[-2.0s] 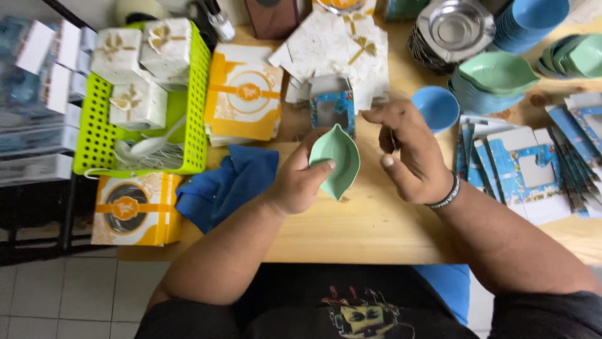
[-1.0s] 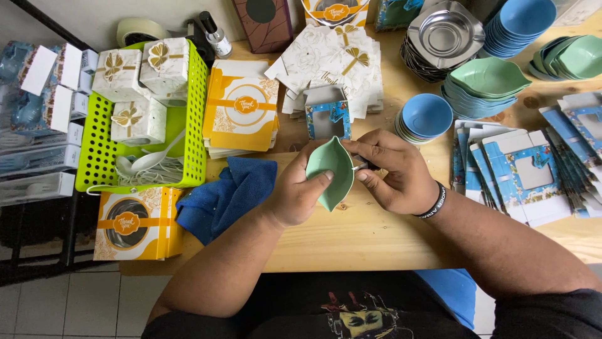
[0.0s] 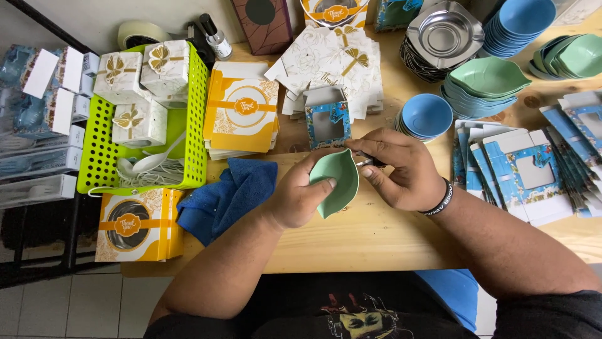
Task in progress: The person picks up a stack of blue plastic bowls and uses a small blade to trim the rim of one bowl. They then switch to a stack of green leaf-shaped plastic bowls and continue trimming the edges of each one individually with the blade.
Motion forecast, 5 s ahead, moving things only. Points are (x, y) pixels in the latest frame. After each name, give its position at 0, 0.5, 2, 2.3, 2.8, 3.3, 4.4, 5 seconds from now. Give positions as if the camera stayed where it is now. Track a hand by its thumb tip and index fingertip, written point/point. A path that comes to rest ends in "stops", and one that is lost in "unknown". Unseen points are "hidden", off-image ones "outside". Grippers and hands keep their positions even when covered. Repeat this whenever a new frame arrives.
green leaf-shaped plastic bowl: (335, 182) (336, 180) (336, 178) (331, 171) (348, 199) (330, 169) (331, 168) (334, 173)
small dark-handled blade: (371, 159) (374, 162) (388, 148) (376, 167) (377, 197) (365, 175) (371, 176) (377, 181)
left hand: (330, 179)/(342, 150) (337, 180)/(351, 156) (330, 172)/(341, 145) (320, 167)/(329, 141) (342, 206)/(369, 170) (354, 212)/(330, 133) (357, 199)/(333, 132) (363, 215)/(342, 146)
right hand: (361, 162)/(346, 146) (365, 165)/(350, 146) (376, 149)/(382, 139) (353, 179)/(363, 158) (359, 181)/(353, 181) (354, 184)/(345, 160) (352, 177)/(355, 168) (361, 190)/(361, 174)

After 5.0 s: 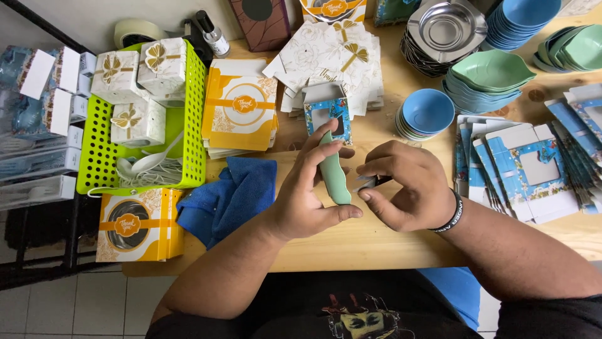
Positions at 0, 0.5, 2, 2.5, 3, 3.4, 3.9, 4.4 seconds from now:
green leaf-shaped plastic bowl: (334, 171) (335, 172) (340, 177) (340, 183) (345, 192) (343, 191) (341, 188) (338, 180)
small dark-handled blade: (377, 180) (373, 181) (382, 160) (384, 159) (392, 155) (394, 160) (393, 163) (401, 152)
left hand: (363, 214)/(341, 145) (364, 211)/(342, 146) (330, 188)/(347, 146) (333, 193)/(352, 150) (338, 199)/(366, 159) (336, 198)/(358, 159) (334, 196)/(355, 157) (330, 190)/(349, 149)
right hand: (361, 190)/(360, 173) (356, 187)/(359, 171) (371, 165)/(368, 153) (373, 161)/(370, 153) (382, 157)/(378, 148) (377, 163)/(378, 149) (377, 167)/(377, 154) (388, 152)/(385, 143)

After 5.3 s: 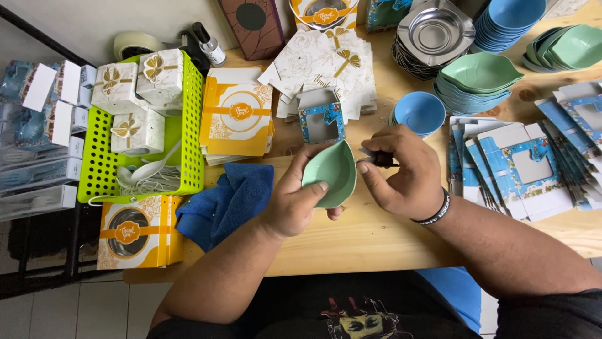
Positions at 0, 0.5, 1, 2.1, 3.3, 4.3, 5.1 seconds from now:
green leaf-shaped plastic bowl: (330, 174) (323, 167) (312, 154) (340, 200) (327, 178) (329, 178) (338, 187)
small dark-handled blade: (380, 158) (367, 167) (360, 172) (369, 194) (366, 180) (370, 173) (395, 152)
left hand: (326, 186)/(335, 144) (295, 167)/(321, 133) (282, 154)/(303, 119) (291, 209)/(351, 150) (348, 196)/(335, 143) (346, 195)/(337, 142) (354, 207)/(348, 149)
right hand: (364, 159)/(366, 146) (350, 169)/(352, 158) (340, 176)/(344, 164) (350, 176)/(345, 172) (348, 187)/(352, 174) (347, 176)/(355, 164) (374, 149)/(385, 135)

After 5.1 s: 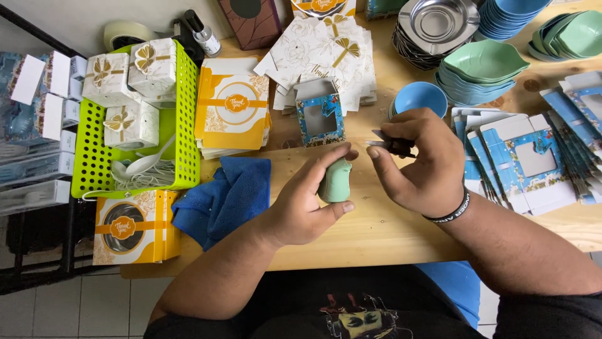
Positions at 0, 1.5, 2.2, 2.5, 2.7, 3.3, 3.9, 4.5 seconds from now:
small dark-handled blade: (395, 145) (382, 164) (396, 153) (383, 160) (379, 162) (372, 145) (364, 155) (368, 152)
left hand: (352, 201)/(346, 142) (348, 190)/(340, 136) (343, 187)/(337, 133) (345, 186)/(339, 135) (347, 187)/(342, 136) (344, 187)/(337, 133) (347, 192)/(340, 138) (348, 192)/(342, 144)
right hand: (372, 142)/(385, 127) (351, 162)/(356, 161) (368, 146)/(370, 143) (353, 154)/(356, 157) (358, 157)/(360, 161) (373, 143)/(347, 142) (351, 159)/(343, 145) (354, 154)/(352, 143)

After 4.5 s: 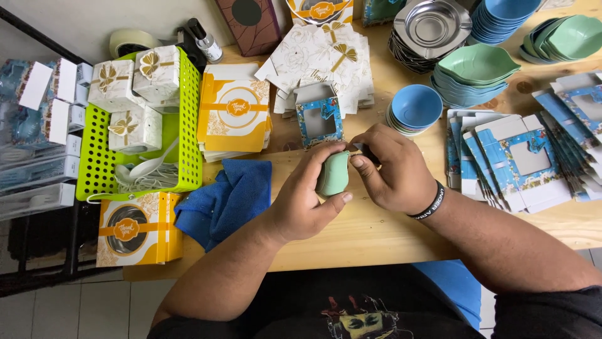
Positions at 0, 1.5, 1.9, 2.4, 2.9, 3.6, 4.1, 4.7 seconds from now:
green leaf-shaped plastic bowl: (334, 174) (338, 193) (339, 190) (335, 192) (332, 184) (335, 188) (327, 182) (326, 184)
small dark-handled blade: (367, 153) (394, 155) (378, 170) (383, 145) (375, 156) (371, 158) (388, 147) (384, 153)
left hand: (348, 191)/(342, 144) (329, 194)/(357, 159) (336, 196)/(357, 160) (321, 179)/(358, 161) (321, 174)/(349, 155) (324, 176)/(352, 159) (309, 164)/(350, 150) (304, 161)/(351, 152)
right hand: (353, 154)/(351, 144) (363, 149)/(367, 152) (364, 154)/(361, 163) (376, 134)/(352, 139) (363, 156)/(349, 149) (364, 150)/(351, 156) (367, 151)/(354, 140) (365, 161)/(348, 144)

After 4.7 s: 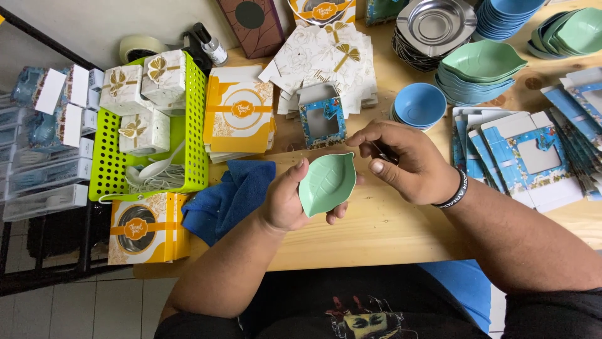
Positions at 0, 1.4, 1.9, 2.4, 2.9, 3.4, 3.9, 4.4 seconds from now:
green leaf-shaped plastic bowl: (328, 184) (329, 170) (327, 148) (342, 179) (326, 155) (327, 156) (329, 158) (331, 159)
small dark-handled blade: (386, 153) (382, 158) (377, 171) (376, 165) (367, 157) (362, 160) stops
left hand: (306, 161)/(353, 151) (300, 155)/(331, 131) (306, 160)/(300, 131) (336, 187)/(355, 153) (344, 182)/(325, 133) (345, 182)/(325, 133) (346, 186)/(330, 136) (346, 186)/(330, 138)
right hand: (366, 161)/(349, 144) (355, 161)/(354, 146) (354, 161)/(348, 165) (356, 157)/(352, 165) (364, 160)/(356, 134) (348, 166)/(353, 149) (349, 169)/(354, 152) (347, 170)/(352, 154)

